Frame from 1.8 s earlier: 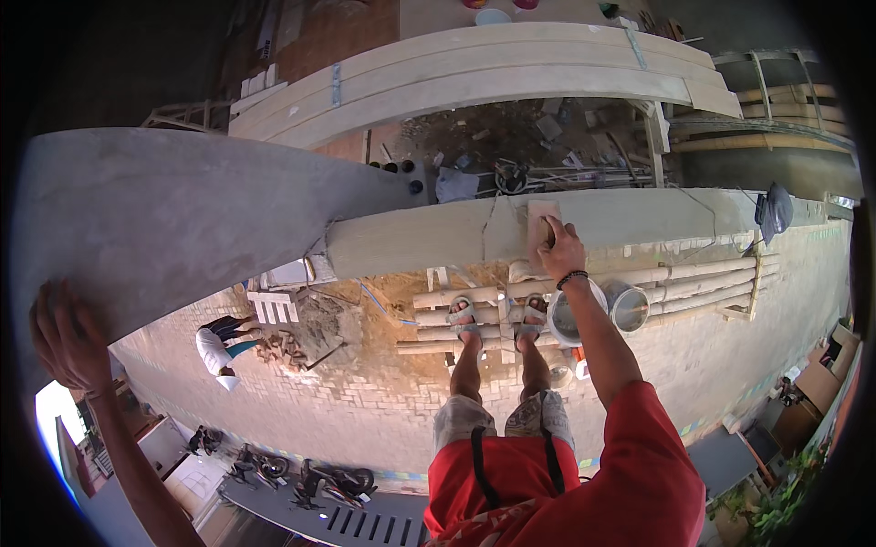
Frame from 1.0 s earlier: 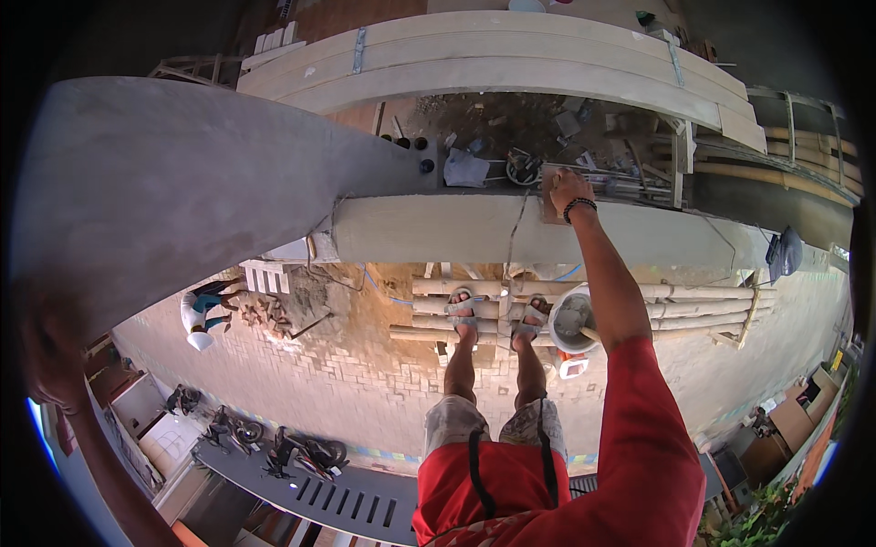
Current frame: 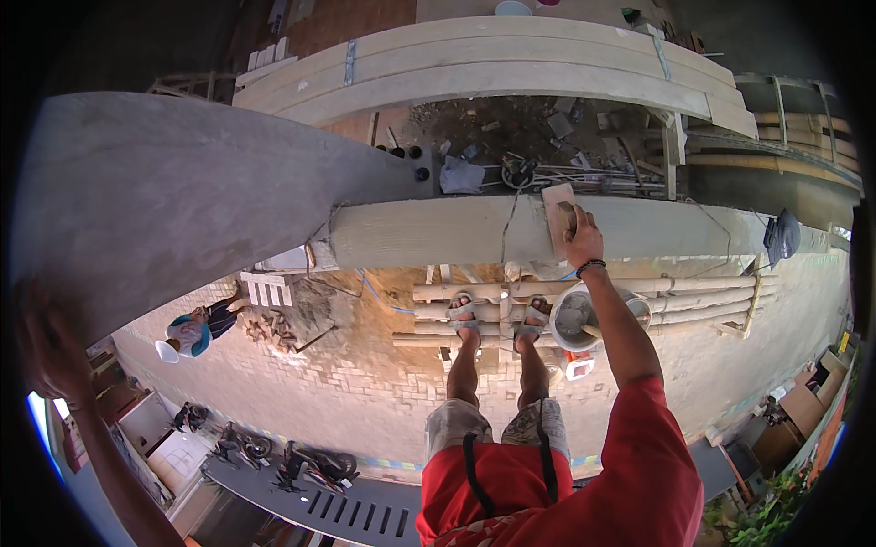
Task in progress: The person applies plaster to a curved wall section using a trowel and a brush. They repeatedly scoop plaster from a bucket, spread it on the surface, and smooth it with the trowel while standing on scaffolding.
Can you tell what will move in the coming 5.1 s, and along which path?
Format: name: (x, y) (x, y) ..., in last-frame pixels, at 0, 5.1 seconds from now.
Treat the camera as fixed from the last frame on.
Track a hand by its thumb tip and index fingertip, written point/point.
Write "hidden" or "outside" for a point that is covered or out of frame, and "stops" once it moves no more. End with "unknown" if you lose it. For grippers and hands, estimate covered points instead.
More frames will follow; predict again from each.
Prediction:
rectangular wooden plastering float: (561, 220) (548, 295)
right hand: (571, 233)/(577, 207) (558, 303)/(555, 299)

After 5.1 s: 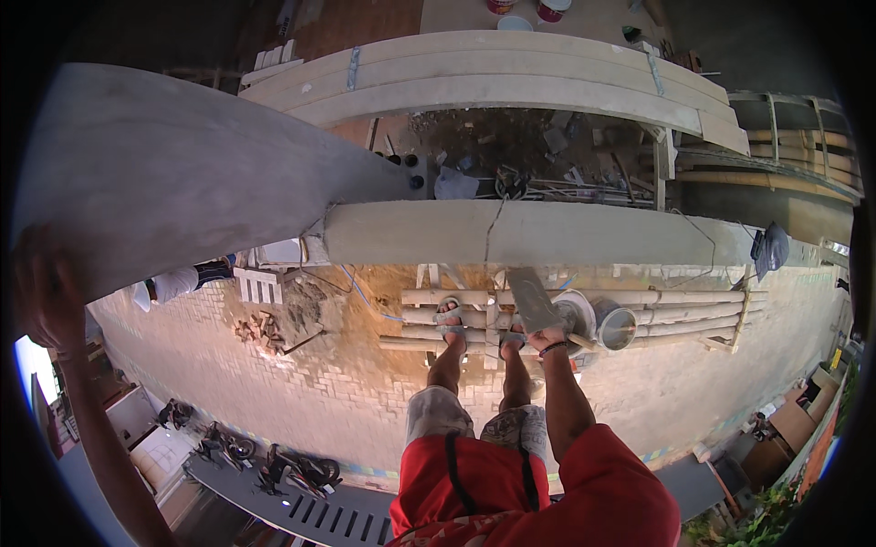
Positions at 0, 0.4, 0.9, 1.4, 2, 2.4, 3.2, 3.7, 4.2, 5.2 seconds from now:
rectangular wooden plastering float: (532, 301) (523, 293) (560, 283) (607, 341) (629, 384) (637, 395) (651, 358) (661, 376) (673, 389) (684, 392)
right hand: (542, 308)/(539, 305) (531, 301)/(529, 299) (567, 302)/(563, 294) (615, 357)/(609, 339) (631, 400)/(631, 379) (638, 409)/(640, 391) (654, 372)/(653, 353) (667, 390)/(669, 370) (678, 402)/(678, 383) (684, 410)/(685, 391)

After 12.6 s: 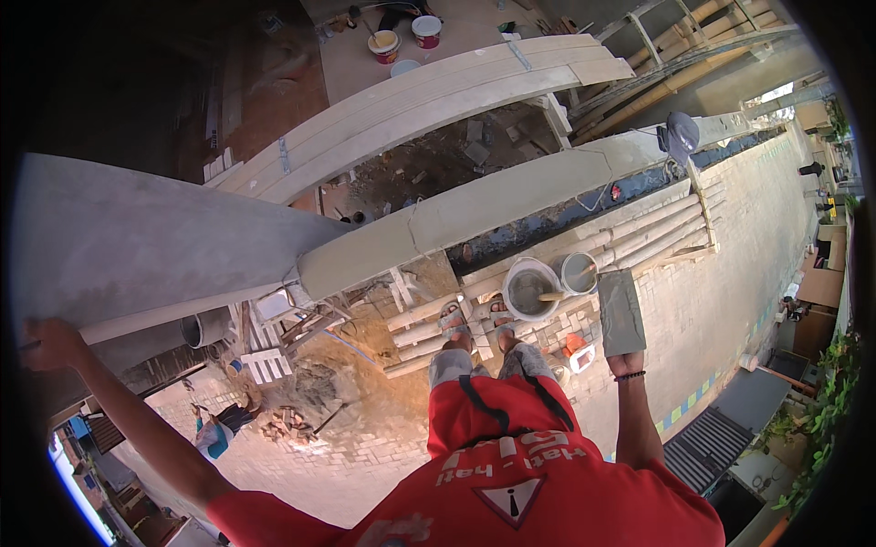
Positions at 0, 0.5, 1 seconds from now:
rectangular wooden plastering float: (621, 312) (629, 289) (636, 289)
right hand: (631, 322)/(620, 307) (641, 300)/(629, 286) (647, 297)/(635, 283)

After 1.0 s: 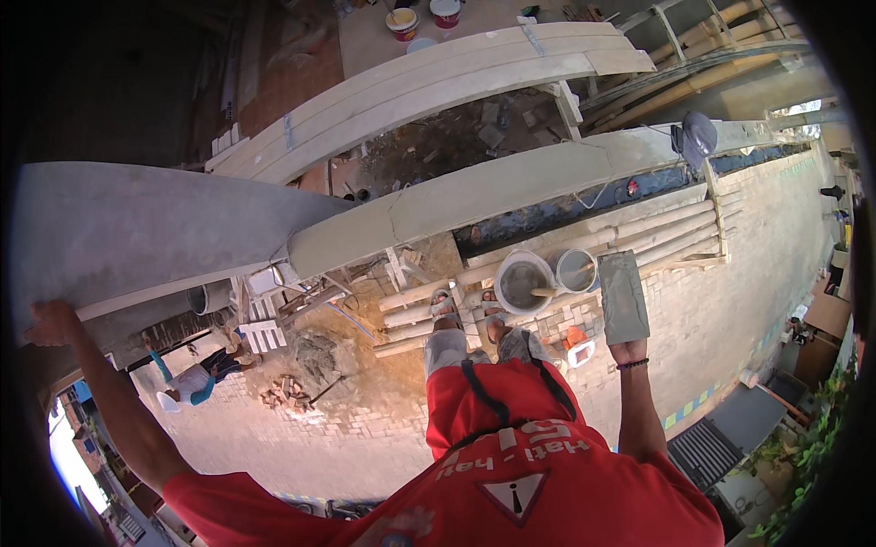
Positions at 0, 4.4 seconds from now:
rectangular wooden plastering float: (623, 297) (672, 248)
left hand: (35, 302)/(34, 327) (167, 253)/(140, 249)
right hand: (633, 308)/(623, 290) (685, 254)/(674, 244)

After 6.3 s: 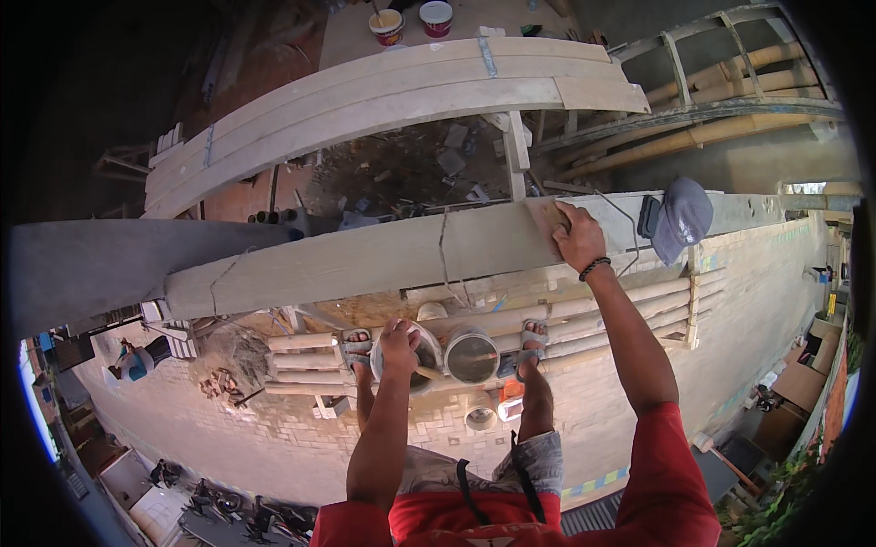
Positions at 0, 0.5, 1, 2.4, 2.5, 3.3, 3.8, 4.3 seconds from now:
rectangular wooden plastering float: (550, 228) (537, 217) (545, 136) (517, 259) (571, 234) (538, 254) (535, 235) (574, 221)
left hand: (404, 322)/(399, 316) (396, 304)/(396, 299) (385, 332)/(385, 324) (388, 379)/(386, 372) (389, 379)/(387, 372) (396, 382)/(393, 374) (391, 386)/(388, 376) (388, 390)/(383, 378)
right hand: (563, 229)/(562, 204) (547, 216)/(544, 194) (557, 146)/(562, 123) (539, 271)/(548, 246) (576, 250)/(589, 228) (544, 277)/(554, 252) (539, 260)/(548, 234) (572, 231)/(588, 215)

